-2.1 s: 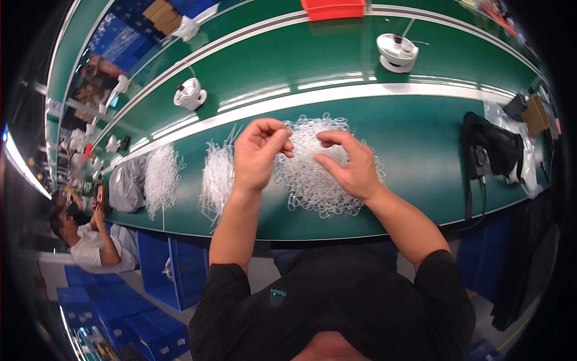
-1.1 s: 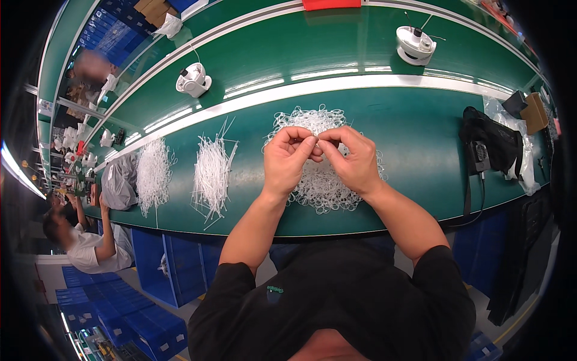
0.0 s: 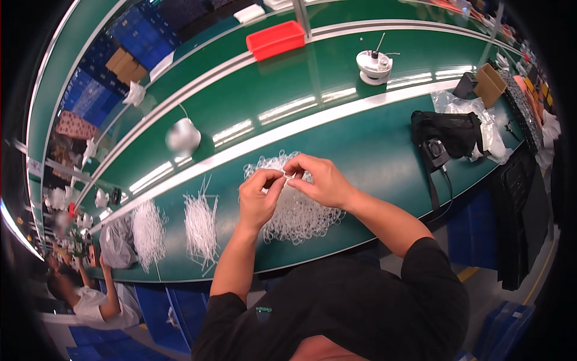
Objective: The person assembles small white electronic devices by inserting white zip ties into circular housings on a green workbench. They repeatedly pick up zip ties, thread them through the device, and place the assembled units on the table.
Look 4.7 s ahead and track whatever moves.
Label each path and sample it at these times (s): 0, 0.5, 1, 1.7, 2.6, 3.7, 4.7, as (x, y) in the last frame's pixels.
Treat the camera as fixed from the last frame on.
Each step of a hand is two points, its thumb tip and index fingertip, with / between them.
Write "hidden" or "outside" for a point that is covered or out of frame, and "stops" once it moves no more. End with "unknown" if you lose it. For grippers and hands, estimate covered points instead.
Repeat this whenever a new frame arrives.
white round device housing: (374, 67) (382, 63) (368, 105) (360, 132) (368, 141) stops
small white loop tie: (288, 175) (277, 193) (303, 168) (338, 122) (343, 107) (357, 122) hidden
left hand: (281, 179)/(279, 176) (270, 194)/(272, 189) (298, 163)/(296, 161) (337, 126)/(333, 124) (340, 107)/(336, 106) (353, 126)/(350, 124) (343, 128)/(338, 127)
right hand: (293, 178)/(293, 167) (382, 75)/(382, 68) (378, 123)/(373, 117) (382, 118)/(377, 117) (351, 112)/(349, 116) (360, 100)/(356, 104) (372, 130)/(370, 126)

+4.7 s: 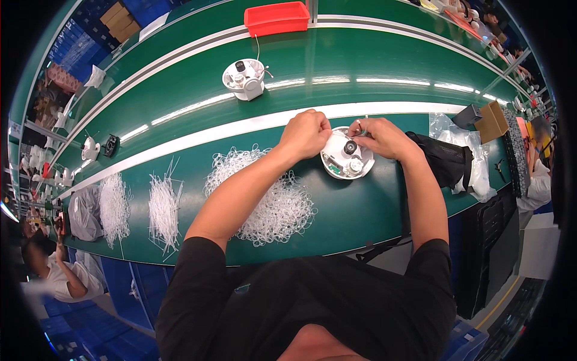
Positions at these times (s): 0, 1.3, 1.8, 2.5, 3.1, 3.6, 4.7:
white round device housing: (245, 79) (320, 105) (337, 143) (335, 140) stops
small white loop tie: hidden hidden hidden (292, 175) (304, 117) (326, 102) (332, 121)
left hand: (327, 132)/(322, 130) (293, 115)/(300, 108) (314, 143)/(317, 142) (291, 175)/(287, 167) (303, 121)/(301, 120) (325, 107)/(325, 98) (322, 125)/(324, 122)
right hand: (358, 141)/(356, 136) (338, 100)/(336, 94) (342, 110)/(338, 113) (351, 119)/(343, 108) (342, 118)/(338, 118) (339, 117)/(335, 117) (343, 124)/(342, 121)

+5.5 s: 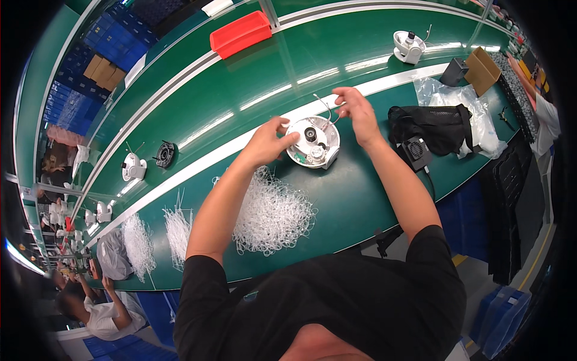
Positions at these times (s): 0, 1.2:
white round device housing: (313, 142) (262, 79)
left hand: (293, 130)/(288, 124) (261, 166)/(258, 159)
right hand: (342, 97)/(333, 97) (324, 121)/(325, 120)

